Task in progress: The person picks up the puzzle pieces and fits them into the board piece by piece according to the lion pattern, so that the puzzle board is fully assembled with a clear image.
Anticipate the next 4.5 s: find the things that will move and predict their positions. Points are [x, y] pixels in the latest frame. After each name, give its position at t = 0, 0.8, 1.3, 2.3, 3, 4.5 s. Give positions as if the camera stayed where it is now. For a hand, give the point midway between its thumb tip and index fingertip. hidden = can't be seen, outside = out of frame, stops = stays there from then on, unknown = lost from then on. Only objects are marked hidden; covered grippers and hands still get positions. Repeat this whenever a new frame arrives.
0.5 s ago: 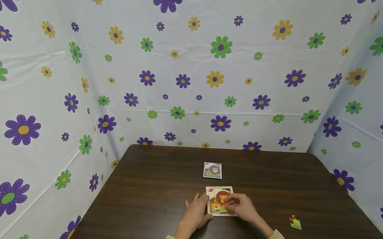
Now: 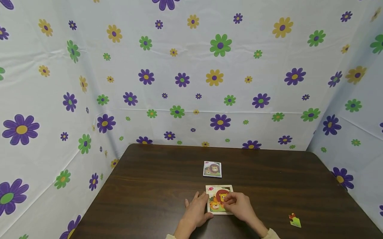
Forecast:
green corner puzzle piece with red-brown tab: [295, 221] [295, 221] [295, 221] [295, 221] hidden [280, 212]
right hand: [224, 207] [225, 208] [221, 206] [226, 205] [268, 207] [283, 215]

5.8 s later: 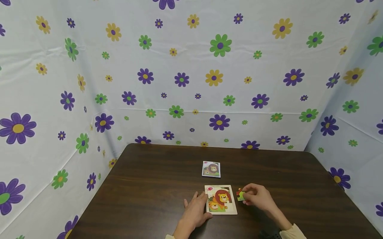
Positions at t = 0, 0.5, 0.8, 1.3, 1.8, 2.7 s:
green corner puzzle piece with red-brown tab: [241, 195] [230, 205] stops
right hand: [243, 196] [233, 205] [233, 207] [231, 207] [229, 207] [227, 208]

